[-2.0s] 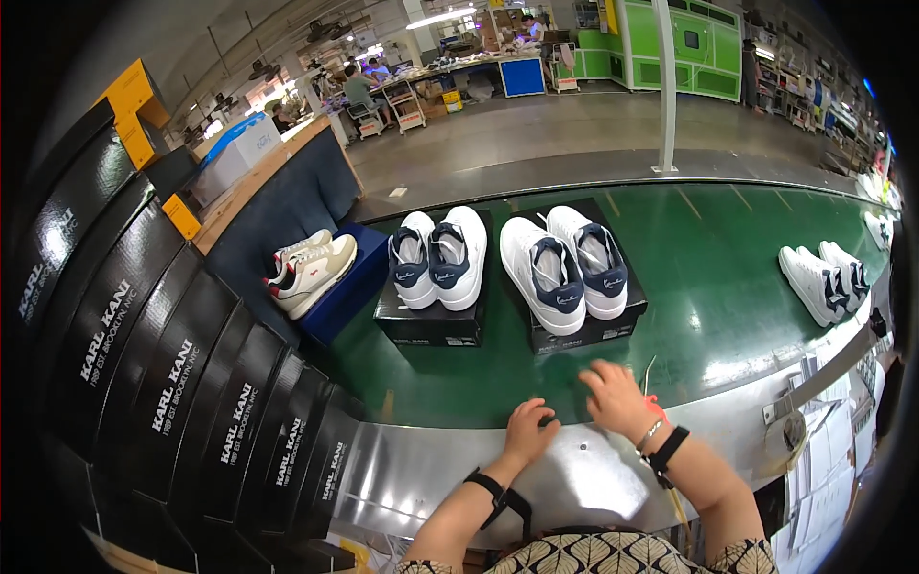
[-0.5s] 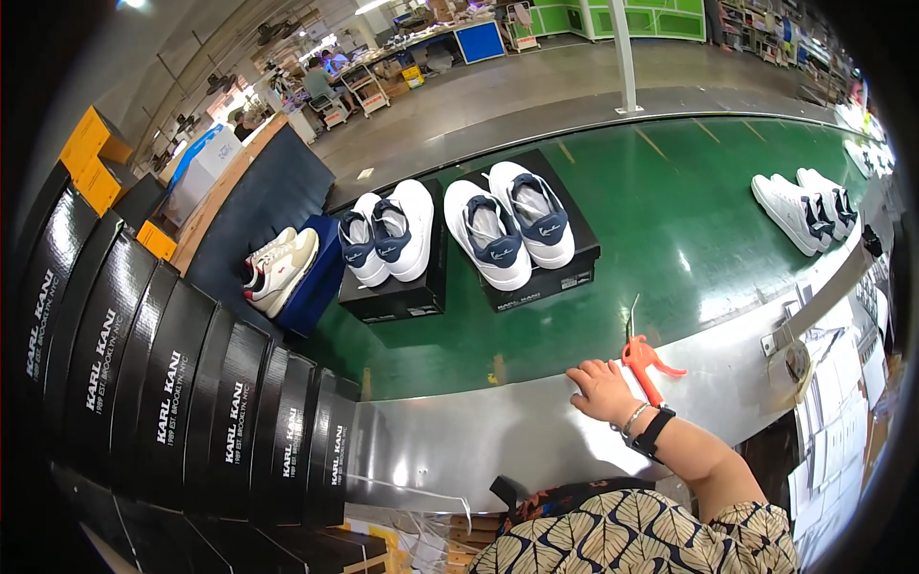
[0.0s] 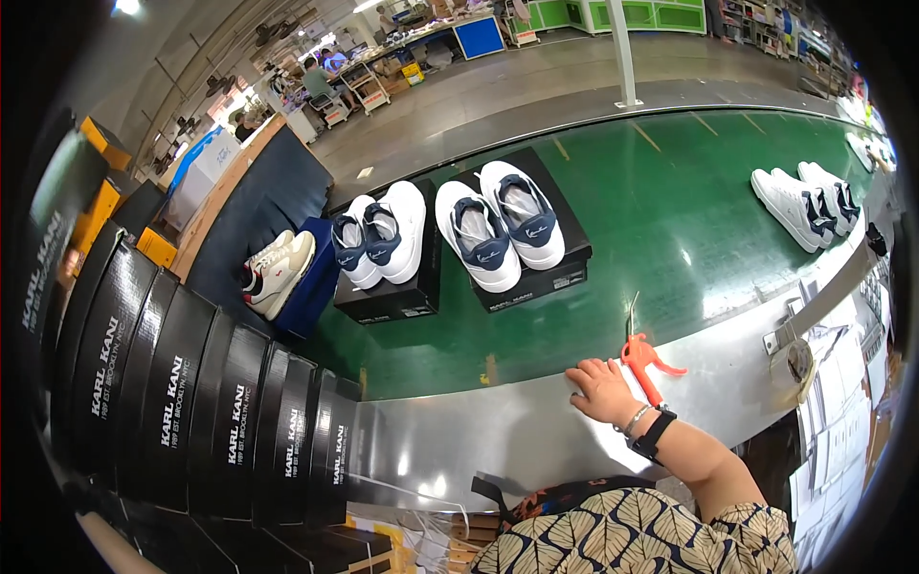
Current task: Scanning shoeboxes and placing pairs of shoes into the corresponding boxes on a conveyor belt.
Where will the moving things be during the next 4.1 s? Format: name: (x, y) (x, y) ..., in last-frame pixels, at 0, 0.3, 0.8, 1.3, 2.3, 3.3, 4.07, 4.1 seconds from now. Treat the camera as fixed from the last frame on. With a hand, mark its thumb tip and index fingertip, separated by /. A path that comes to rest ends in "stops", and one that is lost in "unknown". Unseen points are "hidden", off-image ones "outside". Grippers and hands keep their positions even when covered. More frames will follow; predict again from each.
black Karl Kani shoebox: (126, 249) (299, 168) (698, 145) (703, 188) (670, 164) (667, 165) (657, 175) (654, 178)
right hand: (574, 401)/(570, 372) (581, 399)/(575, 371) (629, 395)/(627, 378) (649, 418)/(656, 388) (764, 269)/(773, 255) (798, 234)/(810, 238) (759, 154)/(750, 128) (758, 161)/(747, 129)

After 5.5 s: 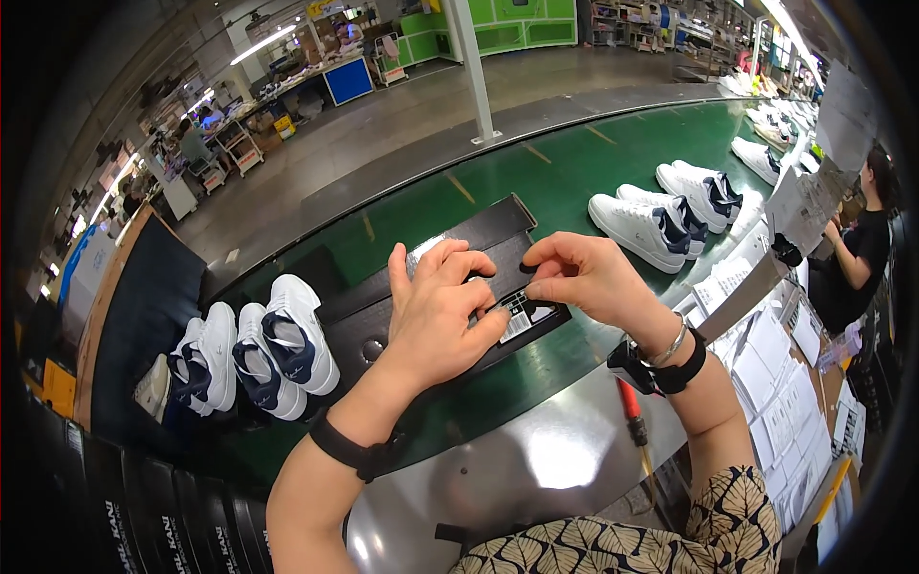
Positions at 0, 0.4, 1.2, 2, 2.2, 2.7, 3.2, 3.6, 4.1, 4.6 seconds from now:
black Karl Kani shoebox: (431, 294) (429, 296) (413, 306) (402, 324) (402, 322) (379, 321) (369, 307) stops
barcode label sticker: (523, 311) (513, 314) (495, 319) (481, 335) (476, 339) (374, 344) (394, 349) (408, 352) (422, 355) (422, 355)
white sneaker with navy heel: (638, 232) (638, 232) (638, 232) (638, 232) (638, 232) (638, 232) (638, 232) (638, 232) (597, 251) (379, 262)
white sneaker with navy heel: (663, 215) (663, 215) (663, 215) (663, 215) (663, 215) (663, 215) (663, 215) (663, 215) (633, 228) (432, 236)
left hand: (499, 318)/(478, 320) (485, 321)/(467, 321) (467, 317)/(448, 269) (451, 318)/(436, 266) (453, 335)/(428, 268) (336, 301)/(322, 269) (456, 407)/(455, 390) (518, 452)/(497, 425) (531, 444)/(507, 422) (531, 431)/(515, 413)
right hand: (533, 291)/(530, 266) (524, 294)/(521, 269) (510, 325)/(522, 270) (495, 335)/(511, 279) (494, 341)/(509, 284) (589, 338)/(588, 320) (646, 268)/(649, 259) (653, 259)/(664, 245) (633, 256)/(644, 248) (438, 252)/(454, 246)

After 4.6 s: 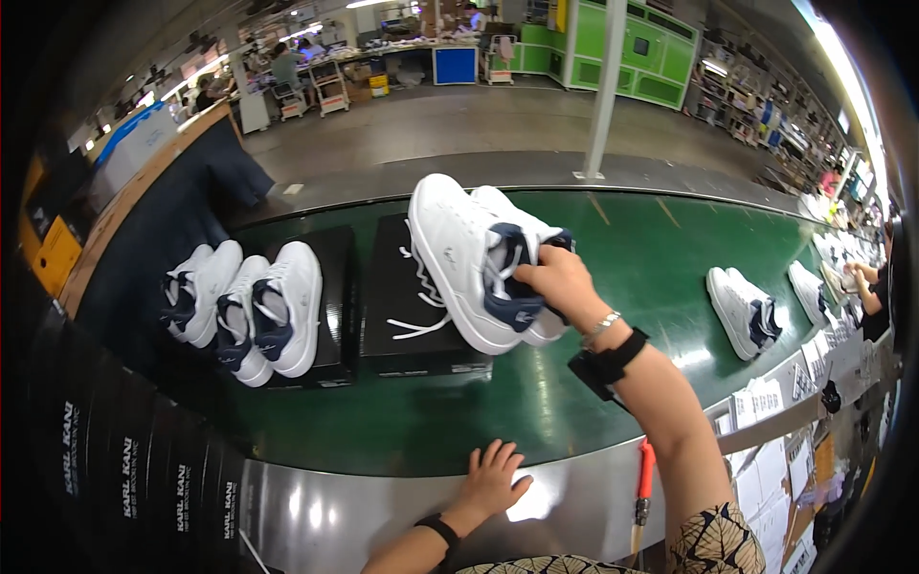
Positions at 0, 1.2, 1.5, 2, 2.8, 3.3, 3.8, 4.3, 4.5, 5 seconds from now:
white sneaker with navy heel: (467, 265) (394, 294) (387, 282) (374, 313) (461, 396) (470, 421) (535, 439) (520, 447) stops
white sneaker with navy heel: (524, 258) (458, 291) stops
red air blow gun: (646, 468) (656, 456) (605, 480) (552, 512) (589, 476) (632, 478) stops
small black thread snips: hidden hidden hidden hidden hidden hidden (769, 449) (662, 424) (635, 431) (616, 424)
left hand: (528, 481)/(519, 458) (422, 341)/(370, 305) (425, 312)/(370, 292) (385, 364)/(347, 351) (426, 504)/(373, 476) (433, 521)/(394, 485) (484, 548)/(440, 507) (477, 560)/(437, 534) (473, 567)/(435, 543) (478, 568)/(440, 544)
right hand: (518, 275)/(533, 274) (644, 465)/(669, 438) (586, 482)/(596, 440) (526, 504)/(521, 473) (548, 487)/(564, 456) (705, 462)/(715, 450) (757, 473)/(762, 457) (647, 452)/(635, 432) (629, 439)/(631, 419) (619, 445)/(623, 426)

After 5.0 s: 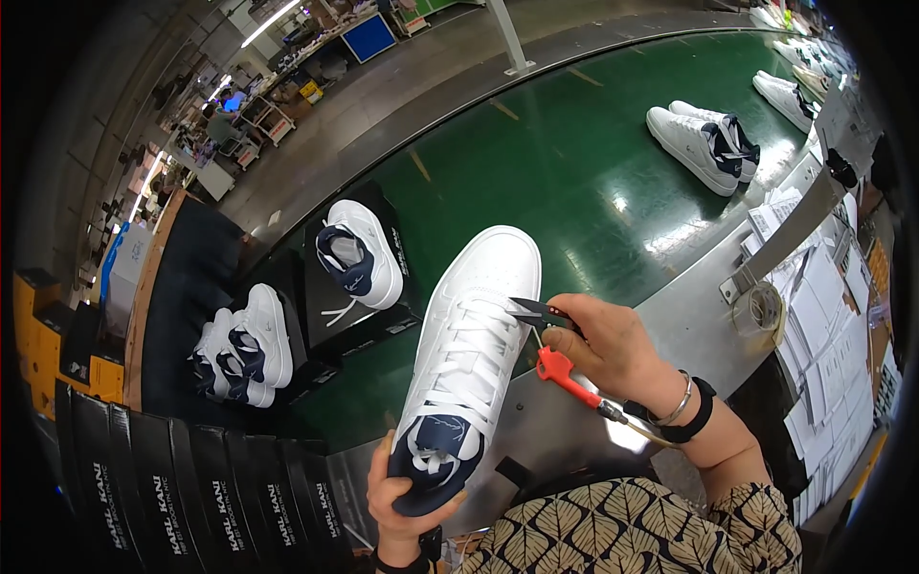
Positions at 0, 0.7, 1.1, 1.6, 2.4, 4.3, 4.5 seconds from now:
black Karl Kani shoebox: (106, 491) (106, 491) (106, 491) (106, 491) (106, 491) hidden (318, 148)
white sneaker with navy heel: (467, 366) (471, 368) (475, 366) (502, 358) (275, 282) (306, 289) (306, 289)
small black thread snips: (540, 314) (541, 316) (552, 319) (572, 304) (718, 306) hidden hidden
left hand: (469, 496)/(403, 476) (469, 489)/(409, 478) (472, 487)/(412, 476) (492, 483)/(432, 471) (304, 331)/(269, 343) unknown
right hand: (549, 336)/(554, 313) (551, 334)/(557, 316) (557, 330)/(564, 322) (577, 317)/(584, 306) (717, 312)/(715, 310) (709, 274)/(707, 262) (700, 279)/(698, 269)

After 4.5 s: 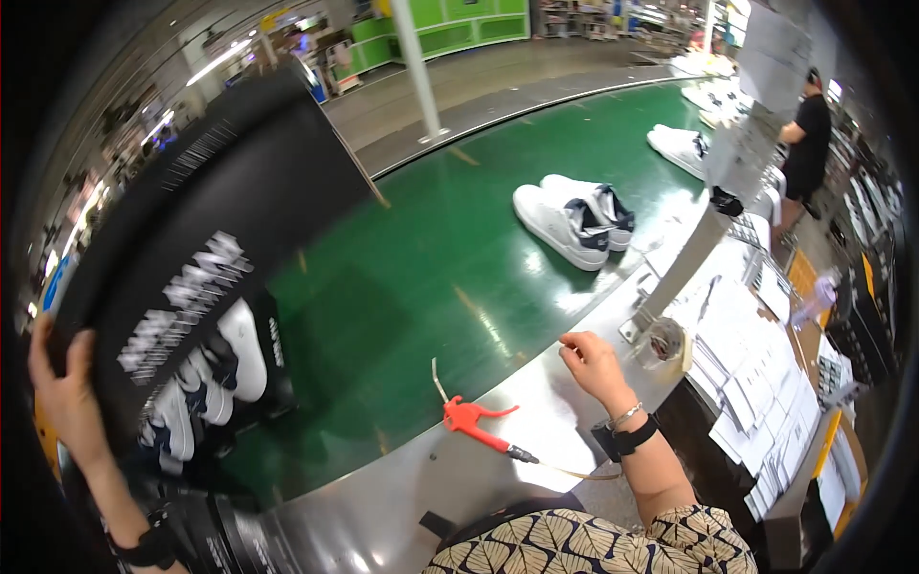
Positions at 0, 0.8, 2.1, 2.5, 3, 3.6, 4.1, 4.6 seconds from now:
black Karl Kani shoebox: (208, 244) (381, 266) (384, 303) (379, 308) (373, 312) (363, 315) (355, 320) (346, 326)
barcode label sticker: hidden (598, 241) (461, 287) (453, 304) (444, 310) (429, 315) (422, 321) (412, 325)
left hand: (100, 316)/(70, 291) (383, 214)/(361, 189) (437, 300)/(418, 306) (424, 316)/(405, 322) (415, 322)/(398, 325) (399, 323)/(381, 330) (388, 333)/(372, 338) (380, 339)/(365, 341)
right hand: (570, 350)/(568, 340) (610, 237)/(608, 251) (481, 268)/(487, 264) (474, 286)/(484, 283) (466, 297)/(479, 287) (452, 295)/(457, 294) (441, 303)/(451, 298) (435, 312)/(445, 303)

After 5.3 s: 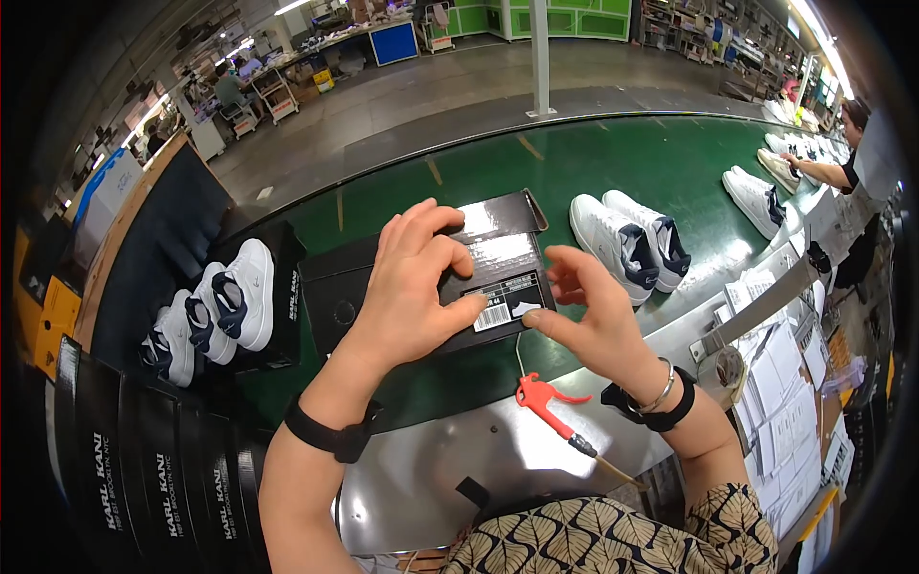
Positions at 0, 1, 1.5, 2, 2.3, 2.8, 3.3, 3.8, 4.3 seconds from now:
black Karl Kani shoebox: (428, 287) (402, 297) (397, 302) (395, 277) (432, 271) (464, 281) stops
barcode label sticker: (507, 301) (481, 316) (464, 320) (418, 294) (471, 307) hidden hidden hidden hidden
red air blow gun: (540, 400) (540, 400) (540, 400) (539, 400) (626, 309) (611, 343) (578, 390) (668, 359) (665, 362)
left hand: (471, 309)/(457, 285) (453, 285)/(441, 231) (462, 325)/(430, 230) (383, 246)/(359, 208) (435, 282)/(416, 255) (480, 321)/(472, 317) (446, 301)/(451, 304) (466, 323)/(459, 314) (462, 324)/(457, 314)
right hand: (536, 308)/(553, 253) (493, 328)/(515, 258) (535, 331)/(533, 300) (549, 432)/(548, 393) (615, 340)/(627, 301) (607, 368)/(604, 327) (578, 418)/(569, 374) (649, 385)/(655, 357) (645, 383)/(654, 353)

